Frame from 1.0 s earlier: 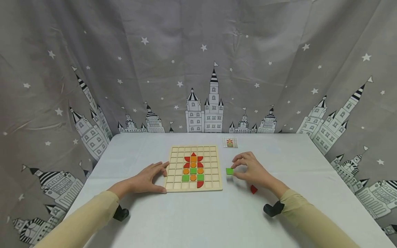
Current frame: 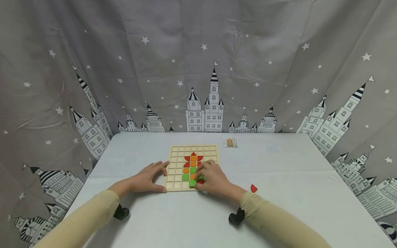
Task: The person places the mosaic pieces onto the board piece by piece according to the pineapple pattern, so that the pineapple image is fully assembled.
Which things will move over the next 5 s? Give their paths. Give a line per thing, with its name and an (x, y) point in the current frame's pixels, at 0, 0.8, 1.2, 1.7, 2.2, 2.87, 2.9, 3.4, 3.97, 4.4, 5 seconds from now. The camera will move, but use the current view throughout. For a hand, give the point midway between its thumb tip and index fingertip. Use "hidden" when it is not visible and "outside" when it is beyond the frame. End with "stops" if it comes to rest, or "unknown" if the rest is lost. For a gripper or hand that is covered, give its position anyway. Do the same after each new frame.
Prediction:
red quarter-circle mosaic piece: (254, 189) (254, 189) (254, 189) (254, 189) (254, 189) (254, 188) (254, 188) (250, 187) (249, 187) (249, 186) (246, 185)
right hand: (188, 183) (189, 183) (190, 181) (210, 169) (231, 172) (248, 189) (247, 189) (245, 187) (244, 188) (244, 188) (241, 186)

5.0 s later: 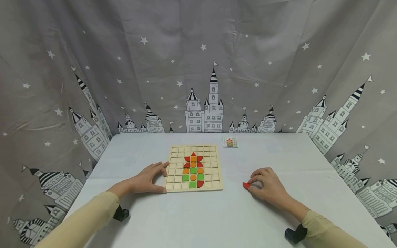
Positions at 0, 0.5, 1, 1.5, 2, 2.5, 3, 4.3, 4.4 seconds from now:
red quarter-circle mosaic piece: (246, 185) (235, 180) (219, 177) (199, 180) (186, 185) stops
right hand: (241, 186) (231, 181) (214, 178) (194, 180) (180, 184) (180, 185) (181, 184) (221, 171) (229, 171)

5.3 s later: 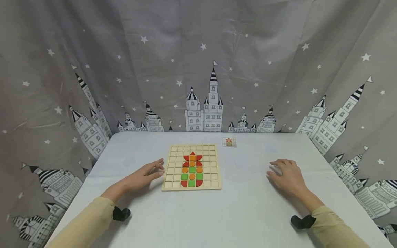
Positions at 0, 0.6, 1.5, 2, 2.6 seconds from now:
left hand: (156, 171) (133, 155) stops
right hand: (262, 167) (264, 159) (258, 156) (260, 157) unknown

